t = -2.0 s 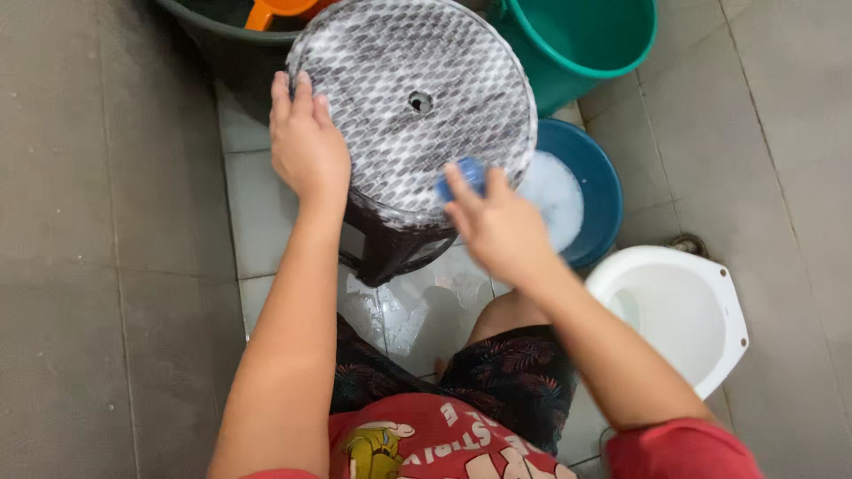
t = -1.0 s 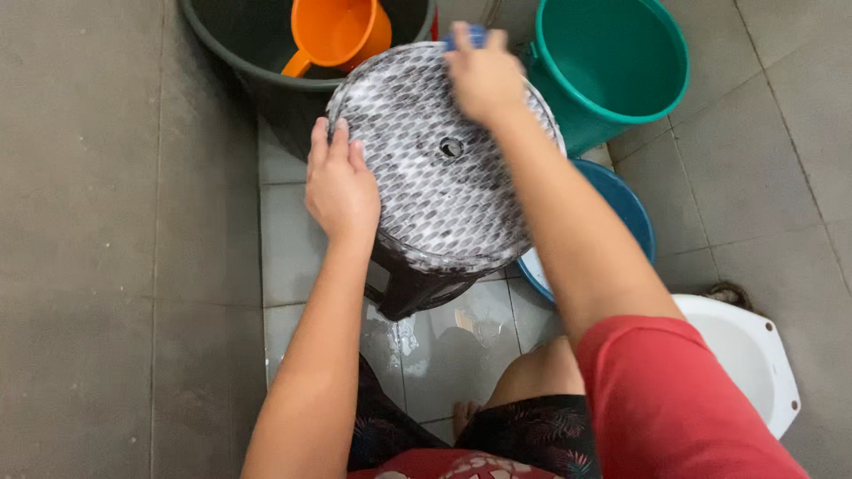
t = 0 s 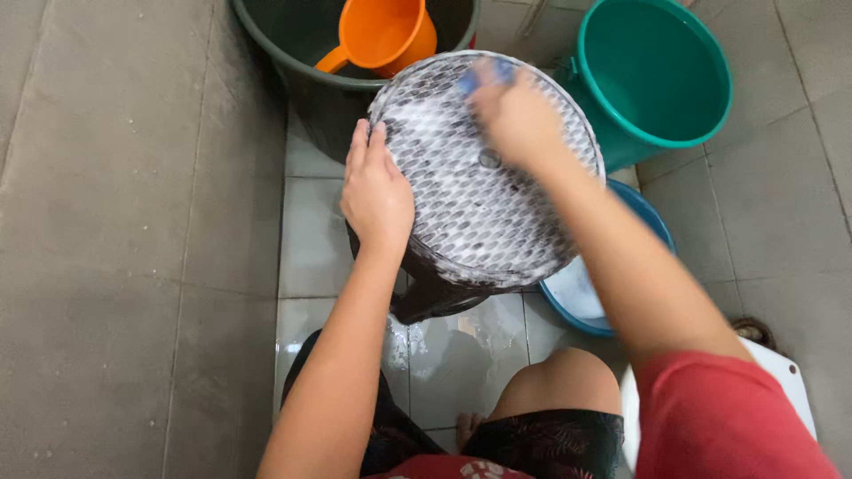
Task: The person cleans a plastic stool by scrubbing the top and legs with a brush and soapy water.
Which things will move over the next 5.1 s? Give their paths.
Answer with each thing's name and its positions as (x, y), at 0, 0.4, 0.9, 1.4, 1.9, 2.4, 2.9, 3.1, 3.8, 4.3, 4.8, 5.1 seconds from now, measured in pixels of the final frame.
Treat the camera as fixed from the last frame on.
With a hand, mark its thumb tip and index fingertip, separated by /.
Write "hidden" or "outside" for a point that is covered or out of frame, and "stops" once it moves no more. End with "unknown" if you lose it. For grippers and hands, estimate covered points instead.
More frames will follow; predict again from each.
dark brown plastic stool: (482, 184) (478, 183) (478, 182) (483, 192) (497, 176) (428, 191) (400, 197) (399, 199) (416, 202) (447, 208) (449, 209) (453, 194)
blue scrub brush: (486, 77) (472, 45) (463, 197) (598, 175) (562, 228) (514, 248) (494, 268) (490, 271) (533, 229) (586, 202) (588, 175) (576, 159)
left hand: (385, 153)/(380, 126) (384, 154)/(379, 126) (382, 139)/(362, 121) (400, 153)/(398, 138) (542, 182)/(514, 142) (495, 199)/(467, 160) (458, 202)/(436, 164) (440, 199)/(420, 159) (378, 185)/(356, 150) (317, 193)/(301, 166) (282, 225)/(273, 214) (271, 197)/(287, 205)
right hand: (471, 93)/(474, 62) (446, 74)/(450, 42) (457, 223)/(456, 180) (586, 201)/(589, 186) (583, 209)/(572, 198) (524, 228)/(513, 222) (504, 252)/(489, 254) (496, 250)/(483, 255) (547, 215)/(533, 213) (611, 189)/(597, 175) (612, 164)/(616, 144) (594, 150)/(605, 133)

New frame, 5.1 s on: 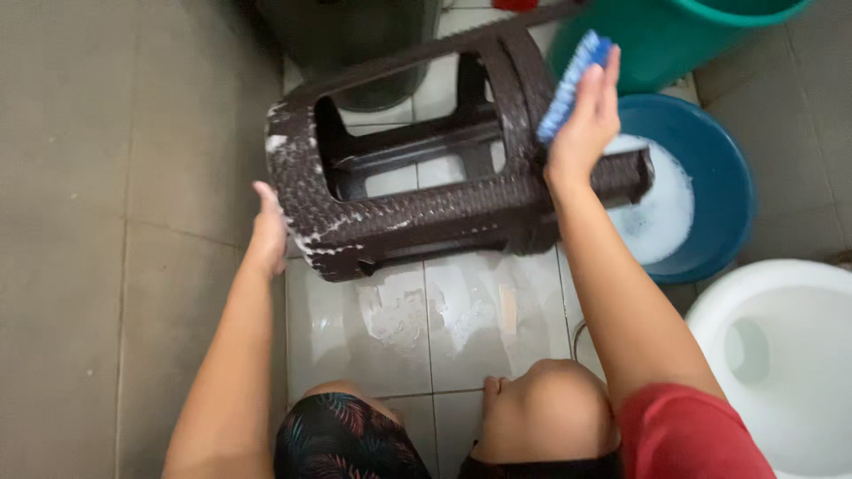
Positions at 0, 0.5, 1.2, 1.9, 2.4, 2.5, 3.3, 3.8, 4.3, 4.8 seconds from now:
blue scrub brush: (574, 88) (756, 129) (608, 220) (425, 172) (522, 138) (485, 147) (407, 185) (528, 155) (491, 206) (410, 234)
left hand: (261, 182)/(289, 190) (326, 161)/(300, 137) (323, 156)/(297, 135) (309, 172)/(286, 144) (300, 175)/(269, 155) (302, 173)/(276, 157) stops
right hand: (591, 71)/(609, 48) (771, 130)/(777, 113) (611, 204)/(616, 198) (412, 198)/(427, 156) (491, 161)/(503, 124) (462, 172)/(476, 132) (405, 211)/(407, 167) (506, 170)/(538, 152) (457, 222)/(478, 211) (408, 250)/(421, 222)

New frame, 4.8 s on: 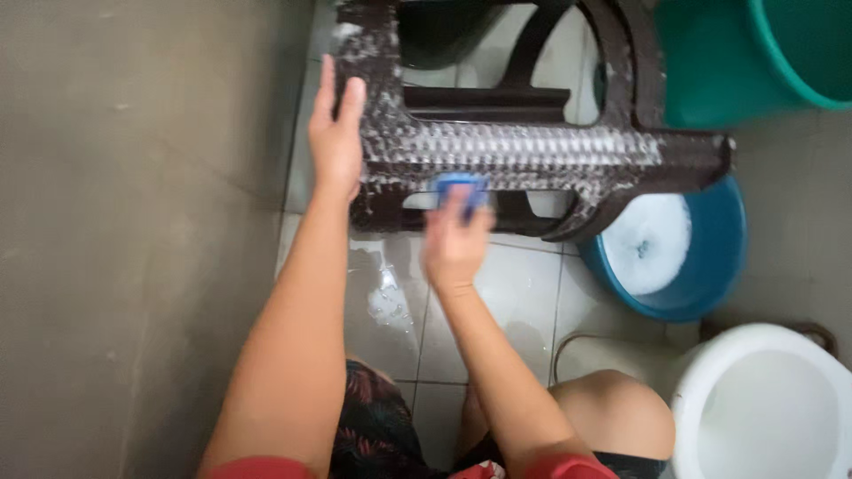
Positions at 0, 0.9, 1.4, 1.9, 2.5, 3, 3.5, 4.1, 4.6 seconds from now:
dark brown plastic stool: (513, 122) (518, 102) (519, 97) (517, 96) (516, 100) (527, 113) (518, 119) (496, 121) (522, 117)
blue scrub brush: (461, 194) outside outside (342, 17) (372, 89) (410, 107) (407, 126) (363, 144) (612, 161)
left hand: (357, 82)/(329, 54) (389, 185)/(328, 112) (395, 181)/(333, 108) (394, 180)/(334, 111) (390, 177)/(337, 110) (391, 181)/(334, 109) (390, 181)/(332, 113) (372, 189)/(317, 101) (496, 210)/(547, 135)
right hand: (448, 212)/(483, 185) (346, 29)/outside (339, 42)/outside (340, 64)/(334, 3) (359, 104)/(365, 45) (399, 133)/(417, 82) (409, 156)/(437, 112) (372, 175)/(376, 129) (602, 181)/(644, 144)

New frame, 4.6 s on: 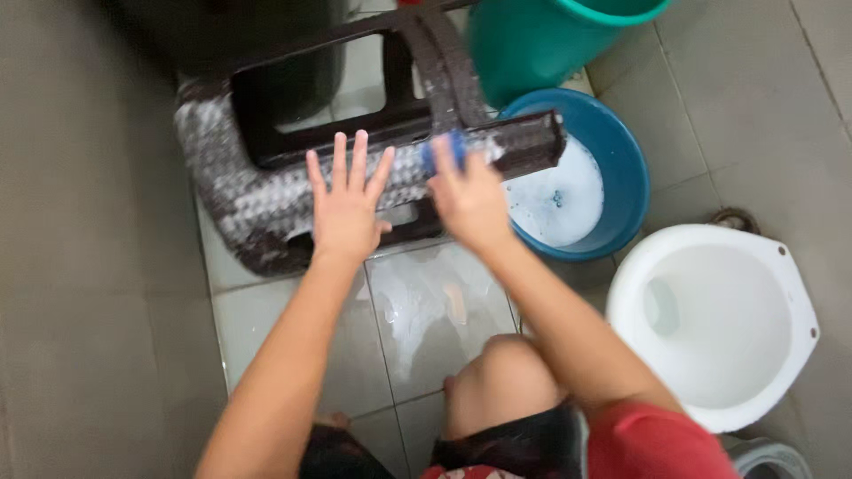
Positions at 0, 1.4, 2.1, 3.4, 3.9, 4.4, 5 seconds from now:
dark brown plastic stool: (353, 146) (348, 148) (334, 153) (334, 157) (330, 157) (324, 160) (334, 157)
blue scrub brush: (445, 153) (555, 133) (598, 88) (484, 132) (550, 140) (527, 167) (466, 189)
left hand: (375, 233)/(380, 153) (401, 224)/(407, 147) (371, 209)/(405, 150) stops
right hand: (449, 172)/(460, 130) (532, 154)/(559, 118) (563, 118)/(571, 81) (476, 157)/(477, 120) (526, 160)/(539, 126) (499, 193)/(504, 158) (471, 206)/(471, 174)

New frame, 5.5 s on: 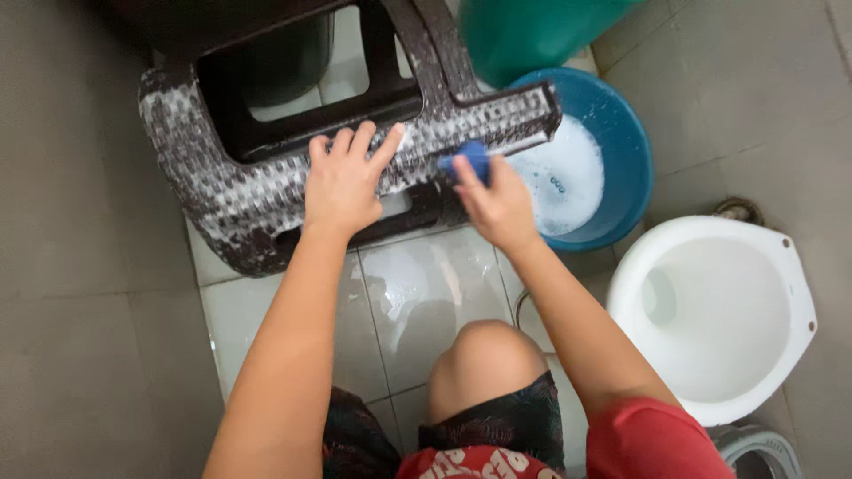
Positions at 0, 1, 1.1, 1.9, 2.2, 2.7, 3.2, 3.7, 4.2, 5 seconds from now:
dark brown plastic stool: (333, 130) (325, 123) (319, 121) (313, 118) (331, 119) stops
blue scrub brush: (467, 165) (560, 112) (561, 132) (546, 108) (443, 147) (434, 159) (490, 134) (562, 162) (522, 164) (479, 183)
right hand: (459, 187)/(453, 159) (534, 129)/(552, 91) (539, 143)/(557, 108) (537, 132)/(547, 94) (437, 168)/(451, 134) (433, 179)/(441, 141) (478, 154)/(490, 117) (539, 163)/(559, 134) (499, 184)/(508, 153) (478, 194)/(485, 179)

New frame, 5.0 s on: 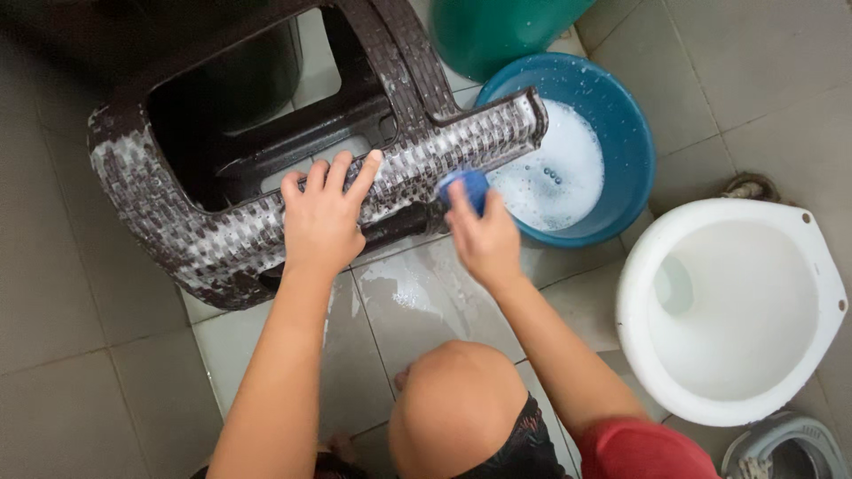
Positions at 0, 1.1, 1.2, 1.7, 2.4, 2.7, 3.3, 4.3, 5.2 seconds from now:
dark brown plastic stool: (300, 146) (308, 147) (311, 145) (330, 139) (303, 139) (298, 140) (287, 149) (284, 155) (282, 145)
blue scrub brush: (463, 192) (498, 132) (433, 165) (559, 168) (592, 97) (424, 98) outside (421, 97) (419, 102)
left hand: (346, 224)/(374, 154) (350, 226)/(377, 156) (351, 226)/(378, 156) (351, 225)/(374, 160) (366, 226)/(378, 156) (356, 217)/(362, 150) (355, 211)/(388, 162) stops
right hand: (464, 204)/(469, 186) (467, 152)/(474, 125) (435, 184)/(435, 154) (545, 160)/(595, 157) (600, 92)/(610, 65) (417, 127)/(422, 68) (369, 32)/outside (414, 131)/(420, 77) (412, 133)/(413, 79)

